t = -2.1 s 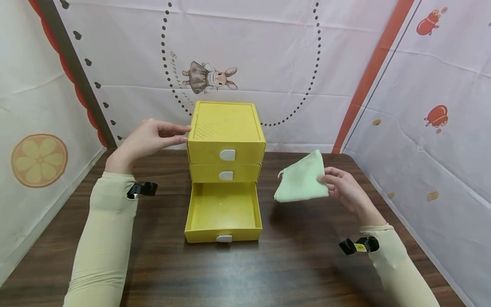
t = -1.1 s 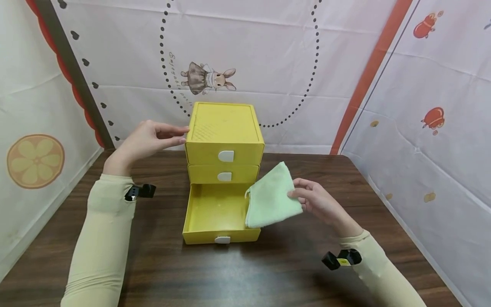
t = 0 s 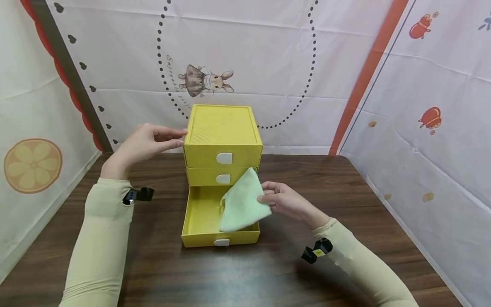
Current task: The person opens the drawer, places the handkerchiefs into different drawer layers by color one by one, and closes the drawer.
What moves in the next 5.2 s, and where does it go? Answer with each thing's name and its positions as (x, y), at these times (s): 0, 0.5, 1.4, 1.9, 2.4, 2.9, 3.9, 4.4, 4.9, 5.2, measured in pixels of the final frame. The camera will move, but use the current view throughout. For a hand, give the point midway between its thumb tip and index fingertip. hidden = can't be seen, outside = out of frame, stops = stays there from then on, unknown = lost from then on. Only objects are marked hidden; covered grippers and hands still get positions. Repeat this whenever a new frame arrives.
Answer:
light green handkerchief: (244, 203) (238, 205) (221, 209) (222, 210) (224, 211) (223, 212) stops
right hand: (254, 197) (244, 198) (227, 205) (234, 204) (237, 204) (238, 205) (238, 204) (239, 221) (236, 236) (232, 246)

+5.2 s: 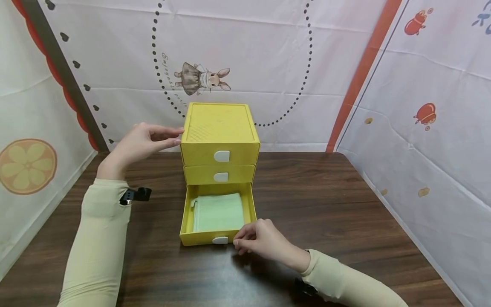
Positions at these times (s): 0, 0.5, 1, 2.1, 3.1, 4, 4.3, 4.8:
light green handkerchief: (219, 213) (219, 213) (219, 213) (220, 201) (219, 193) (219, 189) hidden hidden
yellow drawer with white handle: (219, 221) (219, 221) (219, 221) (221, 209) (220, 201) (220, 197) stops
right hand: (231, 245) (224, 250) (223, 250) (225, 231) (223, 218) (222, 208) (222, 205) (221, 201)

